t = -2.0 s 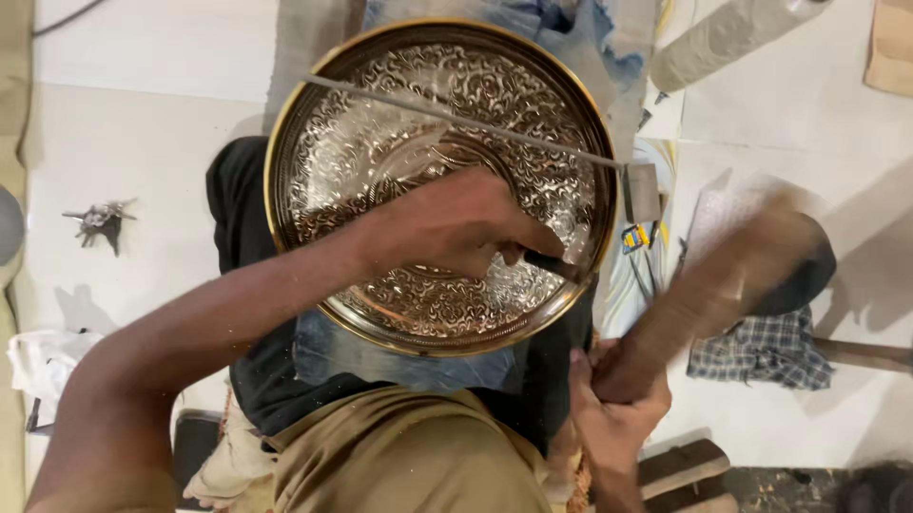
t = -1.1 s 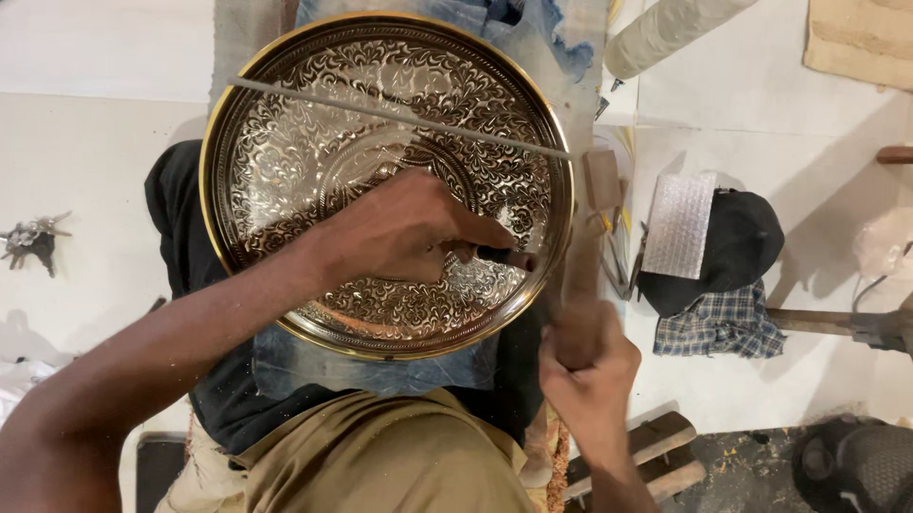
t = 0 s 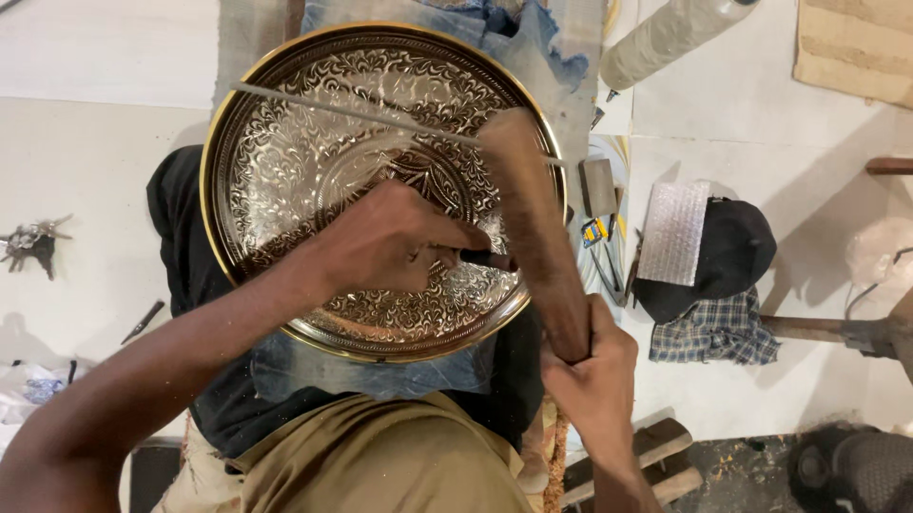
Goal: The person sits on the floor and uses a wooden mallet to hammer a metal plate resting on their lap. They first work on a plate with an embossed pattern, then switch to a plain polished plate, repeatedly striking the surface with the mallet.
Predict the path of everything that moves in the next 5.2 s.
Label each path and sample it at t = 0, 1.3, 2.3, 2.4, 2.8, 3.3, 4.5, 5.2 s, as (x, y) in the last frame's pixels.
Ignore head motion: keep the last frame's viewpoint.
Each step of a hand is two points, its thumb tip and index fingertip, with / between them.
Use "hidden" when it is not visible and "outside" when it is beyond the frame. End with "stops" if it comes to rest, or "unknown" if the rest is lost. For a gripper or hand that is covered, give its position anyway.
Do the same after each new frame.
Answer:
wooden mallet: (539, 235) (586, 191) (577, 231) (641, 230) (597, 246) (657, 254) (481, 231) (649, 274)
thick black-wrapped chisel: (486, 259) (516, 216) (508, 226) (508, 233) (503, 246) (493, 240) hidden (234, 221)
left hand: (419, 256)/(488, 246) (460, 201)/(508, 204) (439, 212)/(488, 212) (434, 212)/(487, 215) (429, 230)/(478, 226) (451, 228)/(489, 222) (411, 247)/(459, 233) (294, 231)/(265, 202)
right hand: (542, 337)/(564, 310) (573, 283)/(590, 265) (592, 301)/(614, 277) (585, 294)/(606, 275) (577, 314)/(601, 293) (594, 322)/(612, 300) (577, 300)/(587, 278) (565, 331)/(571, 316)

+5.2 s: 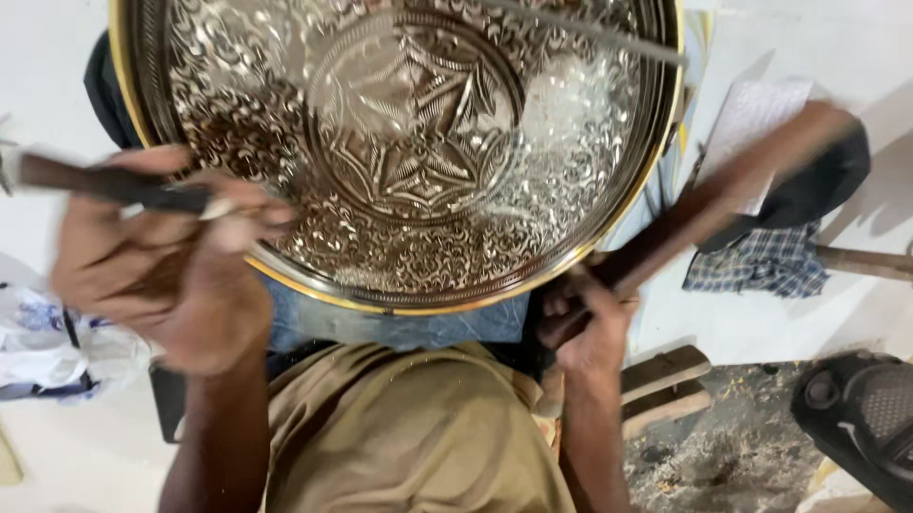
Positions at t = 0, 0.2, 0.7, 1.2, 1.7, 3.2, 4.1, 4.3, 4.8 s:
embossed brass plate: (399, 121) (399, 121) (399, 121) (399, 121) (399, 121) (423, 259) (530, 139) (558, 129) (473, 166)
wooden mallet: (692, 221) hidden hidden hidden (604, 241) hidden (689, 325) stops
thick black-wrapped chisel: (121, 185) (12, 144) (76, 149) (38, 185) (115, 148) (150, 266) (77, 12) outside hidden
left hand: (222, 191)/(167, 152) (93, 140)/(58, 101) (111, 145)/(96, 126) (90, 210)/(82, 188) (156, 192)/(155, 141) (186, 275)/(224, 264) outside outside (326, 167)/(281, 110)
right hand: (580, 281)/(588, 264) (574, 244)/(564, 226) (587, 231)/(581, 221) (580, 239)/(576, 230) (588, 265)/(600, 244) (670, 318)/(634, 309) (649, 271)/(674, 162) (658, 282)/(667, 194) (619, 308)/(589, 257)

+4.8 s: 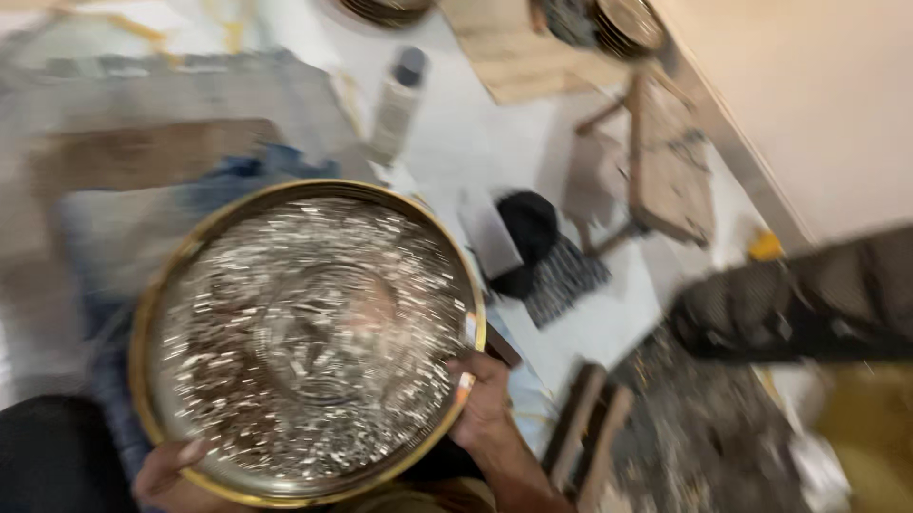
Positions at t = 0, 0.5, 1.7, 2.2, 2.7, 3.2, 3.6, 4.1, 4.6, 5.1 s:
embossed brass plate: (308, 342) (291, 334) (306, 336) (370, 315) (471, 224) (600, 305) (591, 327) (587, 333) (584, 320) (584, 320)
plain polished brass plate: hidden outside hidden (652, 415) (458, 404) (468, 385) (464, 379) (458, 376) (467, 381) (479, 377)
left hand: (205, 401)/(159, 389) (264, 389)/(233, 375) (246, 437)/(226, 415) (276, 426)/(267, 396) (340, 316)/(352, 297) (557, 258)/(552, 269) (578, 274)/(571, 284) (575, 312)/(561, 314) (520, 276)/(507, 268) (471, 291)/(468, 291)
right hand: (460, 361)/(426, 346) (651, 505)/(658, 493) (488, 440)/(492, 430) (680, 431)/(694, 406) (449, 463)/(445, 424) (413, 463)/(408, 418) (404, 471)/(398, 430) (391, 463)/(384, 419) (425, 476)/(400, 437) (525, 417)/(556, 390)

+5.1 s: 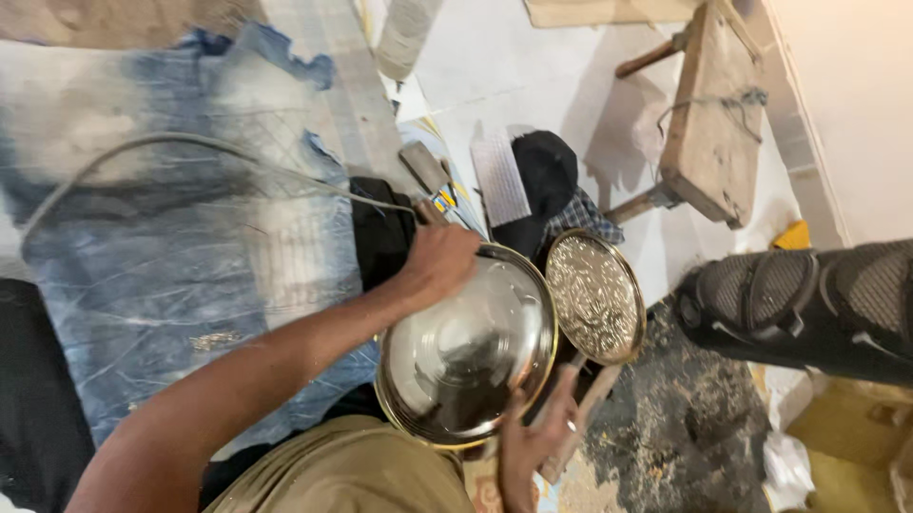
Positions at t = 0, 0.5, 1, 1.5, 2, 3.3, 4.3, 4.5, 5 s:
plain polished brass plate: (465, 345) (564, 307) (269, 245) (234, 264) (202, 268) (211, 268) (209, 271) (208, 268) (199, 269)
thick black-wrapped chisel: hidden (516, 195) (108, 111) outside outside (11, 332) outside (1, 339) outside
left hand: (472, 248)/(469, 247) (491, 213)/(490, 202) (89, 136)/(100, 100) outside/(17, 327) (2, 349)/(55, 339) outside/(77, 357) outside/(64, 355) (13, 343)/(74, 359) outside/(68, 364)
right hand: (510, 389)/(547, 366) (667, 368)/(657, 358) (436, 248)/(420, 238) (282, 304)/(305, 231) (195, 343)/(162, 321) (253, 259)/(203, 256) (193, 418)/(92, 399) (236, 245)/(197, 194) (271, 320)/(309, 223)

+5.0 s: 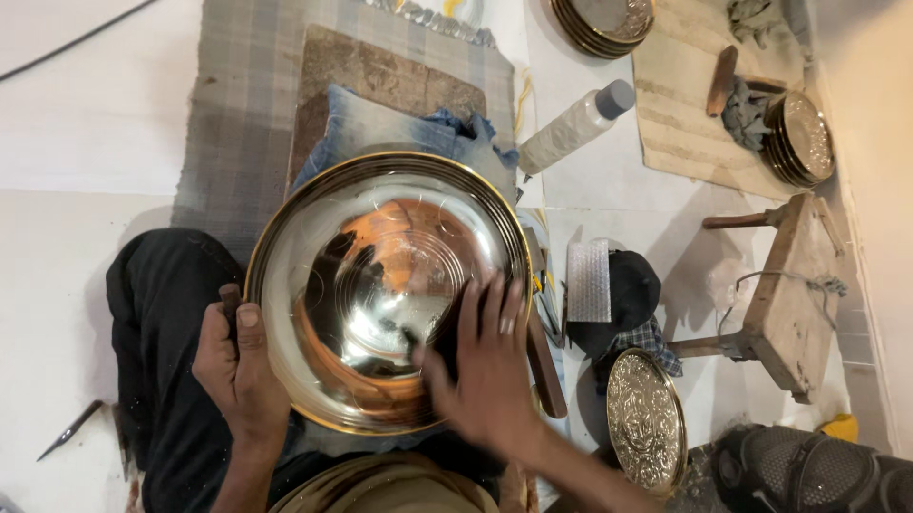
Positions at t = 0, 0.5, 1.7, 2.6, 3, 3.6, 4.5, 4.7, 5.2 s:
plain polished brass plate: (389, 294) (393, 293) (394, 292) (397, 284) (408, 293) (402, 269) stops
thick black-wrapped chisel: (230, 302) (235, 295) (279, 395) (235, 269) (246, 264) (195, 294) (19, 408) (61, 420) (77, 402)
grey cord: hidden hidden hidden hidden (475, 269) (404, 232) stops
left hand: (244, 304)/(267, 334) (239, 305)/(268, 312) (299, 390)/(303, 367) (289, 258)/(282, 260) (301, 242)/(288, 232) (235, 255)/(241, 252) (55, 390)/(35, 370) (76, 425)/(53, 397) (84, 405)/(52, 393)
right hand: (415, 353)/(470, 282) (395, 454)/(360, 402) (464, 466)/(473, 412) (530, 255)/(527, 263) (499, 240)/(468, 200) (516, 286)/(516, 272) (515, 348)/(505, 338) (505, 358)/(497, 351) (513, 360)/(502, 357)

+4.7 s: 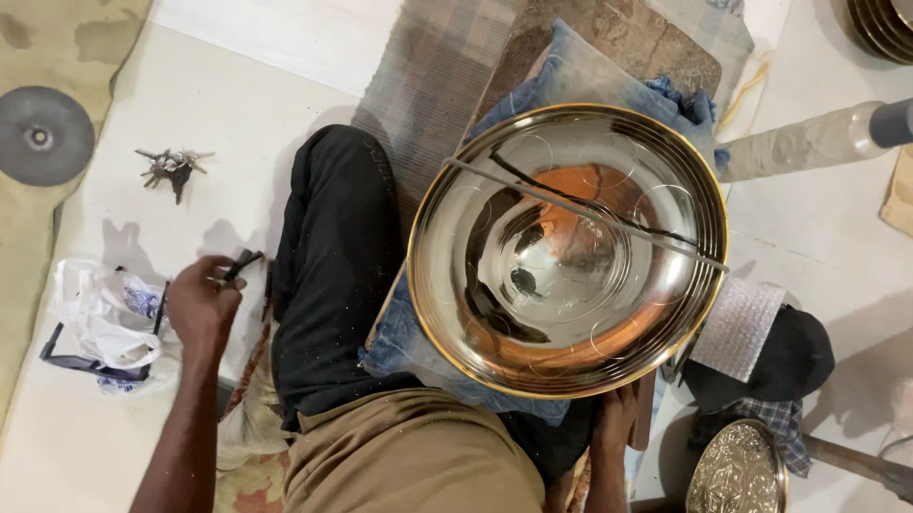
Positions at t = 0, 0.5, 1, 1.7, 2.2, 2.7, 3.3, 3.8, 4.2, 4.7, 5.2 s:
wooden mallet: (642, 406) (642, 406) (643, 406) (718, 424) (549, 312) (527, 290) (623, 297) (570, 400) (592, 458) (645, 478) (565, 334)
thick black-wrapped chisel: (238, 265) (251, 256) (267, 264) stops
slim pointed metal chisel: (253, 258) (233, 263) (206, 249) (456, 312) (470, 326) (461, 344) (508, 331) (514, 364) (519, 385) (524, 390) hidden
left hand: (245, 271)/(236, 243) (254, 258)/(236, 240) (233, 241)/(242, 233) (476, 328)/(486, 296) (464, 344)/(481, 307) (461, 345)/(475, 308) (475, 349)/(512, 323) (491, 343)/(555, 360) (504, 367)/(532, 371) (491, 350)/(530, 366) (472, 358)/(503, 327)
right hand: (609, 369)/(602, 358) (619, 376)/(606, 367) (643, 386)/(674, 382) (631, 448)/(648, 439) (584, 412)/(606, 380) (606, 385)/(623, 342) (614, 420)/(630, 395) (549, 463)/(568, 459) (534, 480)/(554, 478) (548, 473)/(565, 472) (622, 440)/(636, 413)

